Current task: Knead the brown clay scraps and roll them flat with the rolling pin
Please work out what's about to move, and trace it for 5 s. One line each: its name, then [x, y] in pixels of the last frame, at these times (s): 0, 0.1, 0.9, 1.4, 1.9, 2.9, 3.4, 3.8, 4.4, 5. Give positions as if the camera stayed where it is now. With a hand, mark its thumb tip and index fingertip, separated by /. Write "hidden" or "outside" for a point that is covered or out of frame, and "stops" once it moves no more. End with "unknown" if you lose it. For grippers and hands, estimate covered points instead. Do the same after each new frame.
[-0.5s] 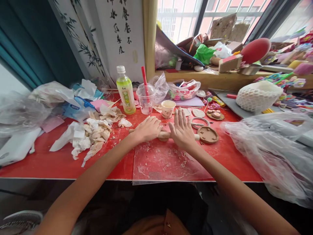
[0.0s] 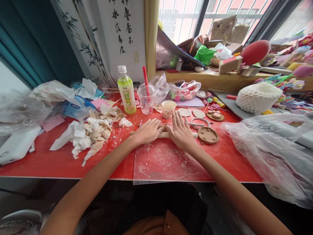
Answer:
wooden rolling pin: [164, 134] [164, 135] [170, 149] [162, 131] [162, 135] [162, 134] [162, 132] [162, 142] [162, 142] [162, 138]
brown clay piece: [164, 131] [164, 131] [163, 136] stops
left hand: [163, 130]/[162, 123] [163, 130]/[163, 125] [164, 136]/[169, 133] [163, 126]/[163, 122] [160, 134]/[163, 130] [161, 129]/[159, 120] [160, 126]/[157, 117] [159, 149]/[159, 137] [159, 148]/[160, 137] [158, 140]/[157, 130]
right hand: [167, 127]/[172, 112] [167, 130]/[173, 114] [183, 152]/[174, 145] [170, 132]/[166, 126] [168, 137]/[166, 126] [167, 132]/[167, 120] [166, 126]/[166, 116] [171, 156]/[168, 138] [171, 157]/[169, 138] [174, 151]/[170, 134]

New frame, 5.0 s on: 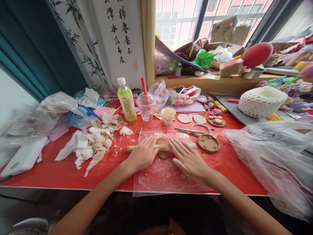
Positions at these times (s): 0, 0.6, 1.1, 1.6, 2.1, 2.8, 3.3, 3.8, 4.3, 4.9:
wooden rolling pin: [162, 148] [163, 149] [164, 146] [165, 145] [162, 140] [164, 147] [163, 144] [164, 144] [165, 155] [166, 143]
left hand: [158, 150]/[157, 139] [161, 154]/[161, 140] [163, 152]/[166, 138] [164, 138]/[160, 127] [159, 131]/[155, 121] [164, 148]/[161, 136] [163, 141]/[160, 129] [164, 140]/[164, 129] [161, 165]/[163, 148] [163, 146]/[166, 132]
right hand: [173, 161]/[169, 143] [176, 168]/[173, 146] [165, 137]/[169, 121] [166, 135]/[171, 119] [162, 125]/[169, 110] [167, 147]/[167, 129] [164, 140]/[165, 123] [167, 145]/[168, 129] [169, 180]/[167, 154] [175, 127]/[169, 119]

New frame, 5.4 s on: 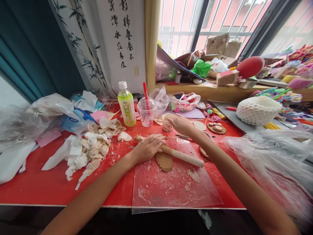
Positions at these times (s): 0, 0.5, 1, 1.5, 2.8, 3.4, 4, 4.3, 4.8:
wooden rolling pin: [167, 150] [161, 121] [155, 112] [160, 127] [159, 131] [157, 131] [156, 133] [156, 132] [154, 130]
left hand: [161, 150]/[165, 141] [140, 127]/[141, 121] [139, 125]/[141, 123] [148, 132]/[149, 130] [149, 133]/[150, 131] [149, 133]/[150, 130] [149, 133]/[149, 131] [149, 134]/[150, 131] [148, 132]/[148, 129]
right hand: [171, 122]/[166, 121] [182, 121]/[174, 119] [169, 165]/[162, 159] [173, 152]/[165, 148] [169, 165]/[161, 152] [170, 168]/[161, 153] [172, 170]/[161, 155] [171, 169]/[160, 153] [171, 159]/[160, 151]

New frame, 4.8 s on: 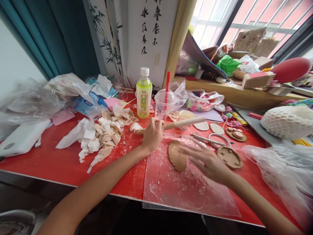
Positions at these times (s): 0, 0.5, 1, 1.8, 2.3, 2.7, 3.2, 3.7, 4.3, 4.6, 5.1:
wooden rolling pin: [171, 125] [176, 121] [176, 120] [176, 121] [176, 124] [177, 126] [175, 143] [176, 137] [177, 148] [177, 142] [178, 153]
left hand: [164, 126]/[164, 123] [163, 123]/[162, 121] [162, 123]/[162, 121] [163, 124]/[162, 121] [164, 124]/[163, 120] [166, 126]/[166, 123] [169, 135]/[171, 132] [173, 127]/[172, 121] [171, 152]/[173, 140] [174, 140]/[172, 129] [174, 166]/[174, 149]
right hand: [189, 158]/[177, 148] [189, 119]/[187, 118] [182, 142]/[173, 138] [181, 150]/[172, 140] [185, 153]/[176, 142] [187, 154]/[179, 141] [183, 140]/[183, 125] [184, 129]/[191, 114] [184, 164]/[184, 143] [182, 145]/[183, 128] [194, 175]/[192, 150]

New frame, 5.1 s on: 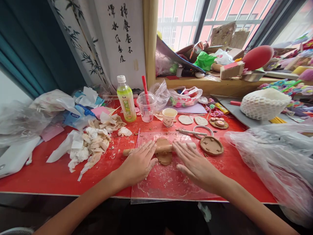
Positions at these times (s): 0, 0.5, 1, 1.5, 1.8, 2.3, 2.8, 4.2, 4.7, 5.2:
wooden rolling pin: [161, 149] [162, 148] [163, 156] [162, 144] [160, 142] [160, 142] [160, 142] [161, 148] [161, 154] [163, 157]
left hand: [157, 161]/[158, 146] [160, 151]/[160, 137] [160, 170]/[161, 151] [158, 132]/[156, 138] [159, 136]/[157, 144] [160, 138]/[156, 146] [160, 142]/[159, 151] [158, 153]/[160, 142] [159, 156]/[162, 147] [158, 167]/[160, 150]
right hand: [175, 166]/[171, 144] [170, 153]/[170, 133] [174, 175]/[172, 151] [168, 134]/[163, 134] [162, 135]/[160, 140] [163, 139]/[160, 142] [162, 144]/[159, 148] [169, 148]/[166, 133] [174, 167]/[172, 145] [175, 176]/[173, 150]

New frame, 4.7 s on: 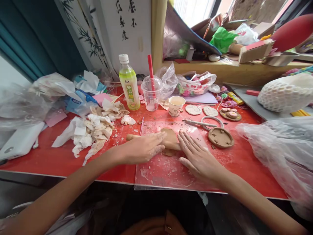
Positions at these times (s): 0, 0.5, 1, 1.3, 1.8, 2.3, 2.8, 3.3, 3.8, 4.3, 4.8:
wooden rolling pin: [166, 144] [167, 148] [168, 148] [168, 136] [167, 145] [168, 136] [167, 146] [167, 133] stops
left hand: [164, 146]/[167, 137] [163, 157]/[165, 140] [163, 158]/[165, 141] [163, 130]/[162, 119] [163, 154]/[163, 137] [161, 130]/[160, 119] [162, 156]/[162, 138] [164, 137]/[164, 128] [167, 135]/[163, 131] [169, 134]/[162, 133] [169, 130]/[164, 131]
right hand: [179, 158]/[178, 135] [180, 166]/[179, 141] [181, 169]/[181, 143] [174, 134]/[177, 115] [180, 168]/[181, 141] [174, 139]/[178, 120] [181, 173]/[181, 143] [172, 137]/[170, 123] [173, 135]/[169, 128] stops

